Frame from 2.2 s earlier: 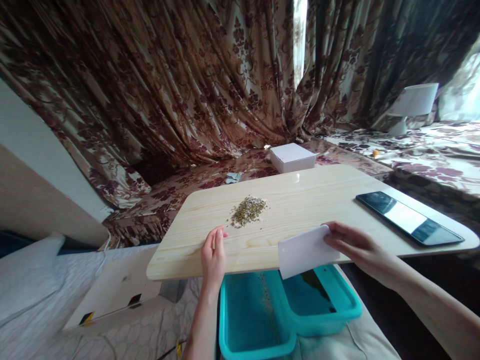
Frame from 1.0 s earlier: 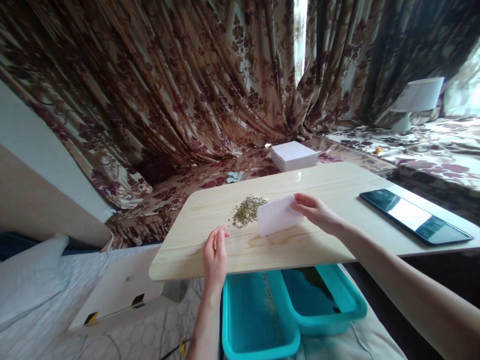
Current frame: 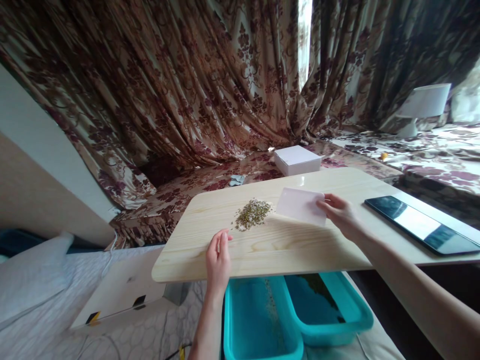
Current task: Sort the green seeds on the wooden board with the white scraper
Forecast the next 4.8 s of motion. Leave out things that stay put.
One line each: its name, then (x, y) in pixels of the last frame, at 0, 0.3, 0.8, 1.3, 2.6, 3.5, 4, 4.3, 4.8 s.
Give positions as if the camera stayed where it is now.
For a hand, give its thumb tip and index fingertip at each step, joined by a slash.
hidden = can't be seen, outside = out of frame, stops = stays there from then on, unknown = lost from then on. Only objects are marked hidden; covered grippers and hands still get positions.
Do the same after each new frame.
white plastic scraper: (301, 206) (287, 209) (286, 220) (277, 228) (265, 239) (264, 242) (260, 250) (276, 228) (285, 196)
left hand: (225, 233)/(229, 231) (224, 233)/(228, 231) (225, 232)/(229, 229) (217, 240)/(215, 230) (215, 240)/(212, 232) (215, 239)/(213, 233) (208, 241)/(208, 235) (215, 244)/(215, 238) (222, 241)/(223, 237)
right hand: (313, 199)/(316, 199) (299, 202)/(301, 201) (298, 210)/(300, 209) (293, 220)/(297, 219) (282, 225)/(282, 223) (283, 227)/(284, 226) (281, 235)/(280, 233) (291, 216)/(293, 214) (293, 191)/(294, 189)

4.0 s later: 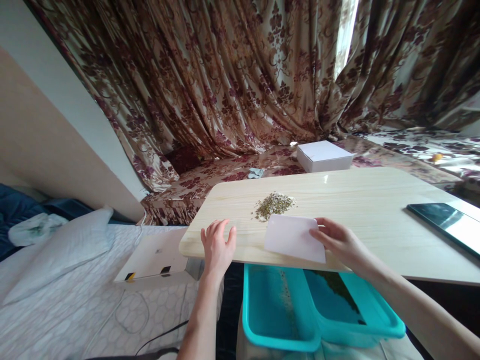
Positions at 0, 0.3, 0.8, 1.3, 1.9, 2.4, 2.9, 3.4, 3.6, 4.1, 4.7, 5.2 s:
white plastic scraper: (295, 238) (309, 219) (313, 191) (316, 200) (322, 215) (330, 217) stops
black smartphone: (450, 226) (450, 226) (450, 226) (450, 226) (450, 226) (467, 233) (450, 223) (280, 223) (280, 226) (292, 235) (286, 230) (287, 227)
teal plastic tub with green seeds: (352, 306) (352, 306) (352, 306) (352, 306) (352, 306) (352, 306) (352, 306) (352, 306) (352, 306) (352, 306) (339, 308) (356, 315)
left hand: (231, 228)/(230, 221) (237, 231)/(237, 226) (243, 229)/(244, 225) (244, 230)/(244, 226) (243, 229)/(243, 226) (245, 230)/(244, 227) (252, 224)/(249, 219) (268, 209)/(289, 203) (263, 209)/(287, 206) (272, 213)/(300, 216) (269, 213)/(296, 217) (271, 211)/(295, 213)
right hand: (308, 230)/(305, 229) (321, 212)/(321, 211) (322, 188)/(322, 185) (328, 196)/(326, 194) (344, 226)/(324, 217) (430, 218)/(462, 225) (421, 216)/(447, 206) (276, 212)/(281, 198) (292, 217)/(285, 203) (310, 227)/(297, 224) (355, 317)/(353, 323) unknown

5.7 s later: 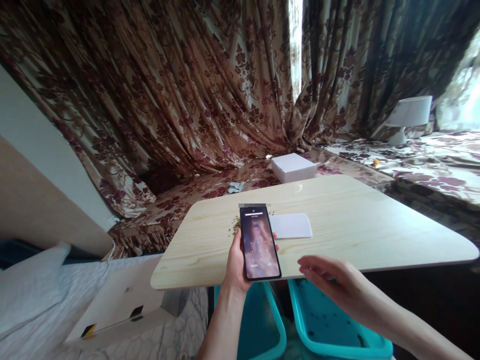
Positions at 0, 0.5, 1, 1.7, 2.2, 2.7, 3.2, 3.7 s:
black smartphone: (259, 242) (266, 245) (337, 244) (350, 249) stops
left hand: (244, 227)/(268, 227) (250, 226)/(267, 228) (253, 238)/(256, 235) (288, 356)/(299, 359) (272, 302)/(275, 293) (228, 248)/(225, 241) (218, 245)/(216, 241) (218, 246)/(217, 243)

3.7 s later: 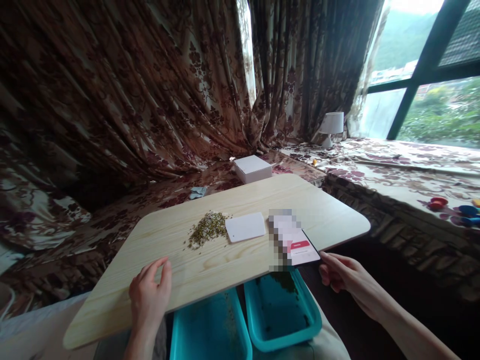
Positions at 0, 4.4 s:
white plastic scraper: (245, 228) (263, 222)
teal plastic tub with pale grains: (209, 328) (212, 315)
left hand: (167, 263)/(167, 260) outside/(263, 349)
right hand: (316, 250)/(325, 272) (268, 231)/(271, 224)

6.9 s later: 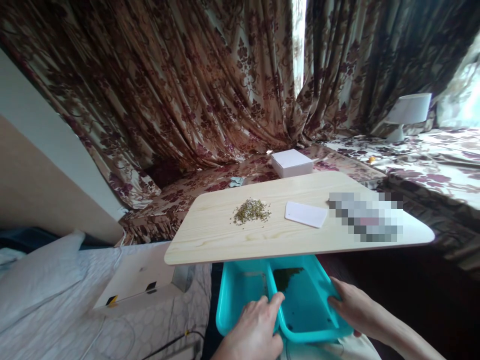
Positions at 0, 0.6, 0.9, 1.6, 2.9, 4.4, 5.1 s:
white plastic scraper: (306, 214) (306, 214) (306, 214) (306, 243) (281, 213) (278, 218) (280, 219)
teal plastic tub with green seeds: (309, 298) (305, 296) (306, 299) (292, 295) (285, 293) (281, 294) (281, 294)
teal plastic tub with pale grains: (245, 293) (243, 293) (240, 292) (230, 294) (224, 295) (220, 297) (219, 296)
left hand: (273, 338)/(284, 297) (271, 338)/(282, 321) (261, 326)/(276, 325) (278, 340)/(268, 320) (267, 331)/(265, 329) (261, 333)/(260, 330) (264, 332)/(260, 331)
right hand: (330, 295)/(318, 284) (320, 289)/(325, 306) (328, 238)/(326, 237) (329, 250)/(314, 241) (295, 213)/(298, 218) (290, 217)/(295, 222) (293, 223)/(295, 227)

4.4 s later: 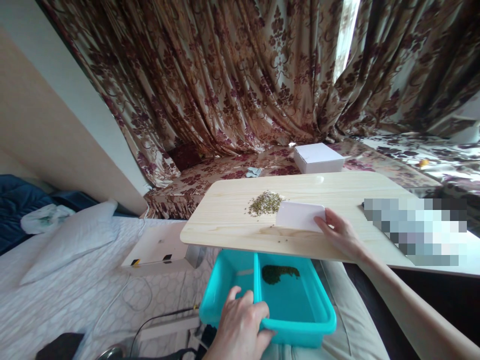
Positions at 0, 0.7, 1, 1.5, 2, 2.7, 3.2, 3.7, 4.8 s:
white plastic scraper: (300, 217) (303, 219) (298, 213) (290, 222) (289, 220) (273, 220) (307, 204) (300, 204) (298, 210)
teal plastic tub with green seeds: (294, 296) (294, 296) (291, 294) (291, 296) (291, 296) (275, 289) (298, 299) (306, 300) (306, 301)
teal plastic tub with pale grains: (229, 284) (229, 283) (227, 283) (227, 284) (226, 284) (215, 283) (232, 285) (239, 283) (239, 284)
left hand: (269, 329)/(268, 325) (272, 329)/(268, 327) (268, 328)/(264, 325) (268, 328)/(263, 326) (268, 329)/(265, 325) (254, 319)/(252, 315) (275, 330)/(271, 326) (279, 332)/(276, 332) (279, 332)/(275, 333)
right hand: (315, 217)/(319, 224) (318, 225)/(318, 229) (312, 216)/(316, 222) (304, 221)/(311, 228) (302, 220)/(304, 225) (285, 217)/(290, 223) (319, 208)/(319, 209) (315, 206)/(314, 208) (314, 210)/(321, 217)

